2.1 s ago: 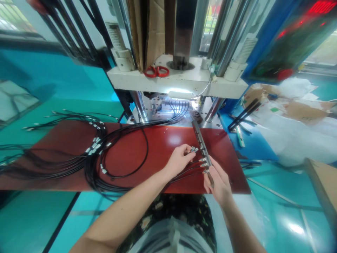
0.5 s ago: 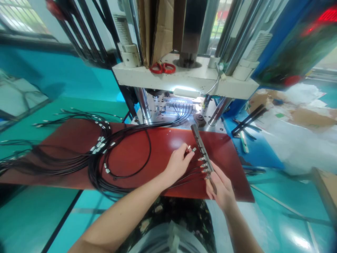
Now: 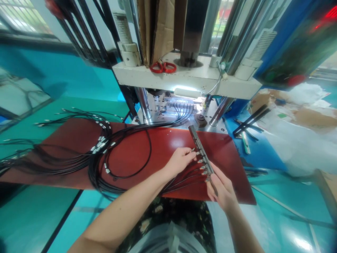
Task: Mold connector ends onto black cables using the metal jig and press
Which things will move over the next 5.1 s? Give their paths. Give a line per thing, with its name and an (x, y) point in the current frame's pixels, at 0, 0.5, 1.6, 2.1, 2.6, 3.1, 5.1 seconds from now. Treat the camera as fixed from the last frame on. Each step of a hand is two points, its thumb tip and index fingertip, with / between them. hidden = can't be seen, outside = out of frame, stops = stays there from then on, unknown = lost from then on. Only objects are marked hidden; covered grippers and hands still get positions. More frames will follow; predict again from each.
metal jig bar: (201, 153) (198, 153) (200, 154) (196, 153) (196, 157) (200, 158) hidden
bundle of black cables: (178, 183) (175, 183) (176, 179) (172, 180) (167, 179) (169, 180) hidden
single black cable: (151, 153) (151, 153) (151, 153) (151, 153) (147, 140) (147, 163) hidden
left hand: (197, 153)/(196, 161) (195, 147)/(193, 157) (195, 148)/(188, 152) (194, 147)/(189, 151) (146, 131)/(144, 131) (146, 172)/(159, 150) (177, 127)/(176, 126)

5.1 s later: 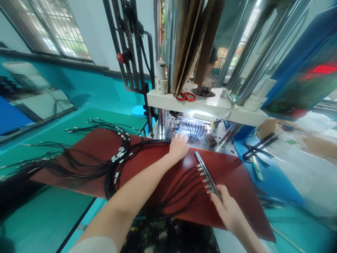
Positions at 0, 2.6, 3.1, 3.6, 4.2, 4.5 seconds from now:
metal jig bar: (194, 124) hidden hidden hidden (205, 146) (205, 152)
bundle of black cables: (171, 141) (189, 142) (188, 142) (191, 145) (200, 173) (206, 205)
left hand: (190, 145)/(188, 144) (184, 145)/(186, 144) (184, 145)/(186, 144) (197, 146)/(197, 146) (213, 167)/(214, 172) (220, 205)/(220, 218)

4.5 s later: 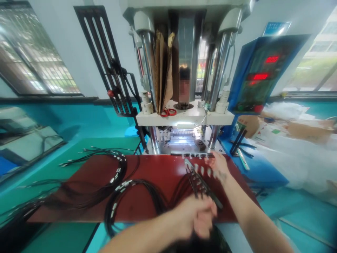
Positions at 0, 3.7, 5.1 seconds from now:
metal jig bar: (205, 186) (199, 178) hidden
metal jig bar: (194, 155) (215, 167) (215, 167)
bundle of black cables: (180, 190) (183, 225) (182, 153)
left hand: (209, 195)/(210, 205) (182, 242)/outside (188, 148)/(189, 152)
right hand: (211, 151)/(212, 152) (224, 187)/(220, 182) unknown

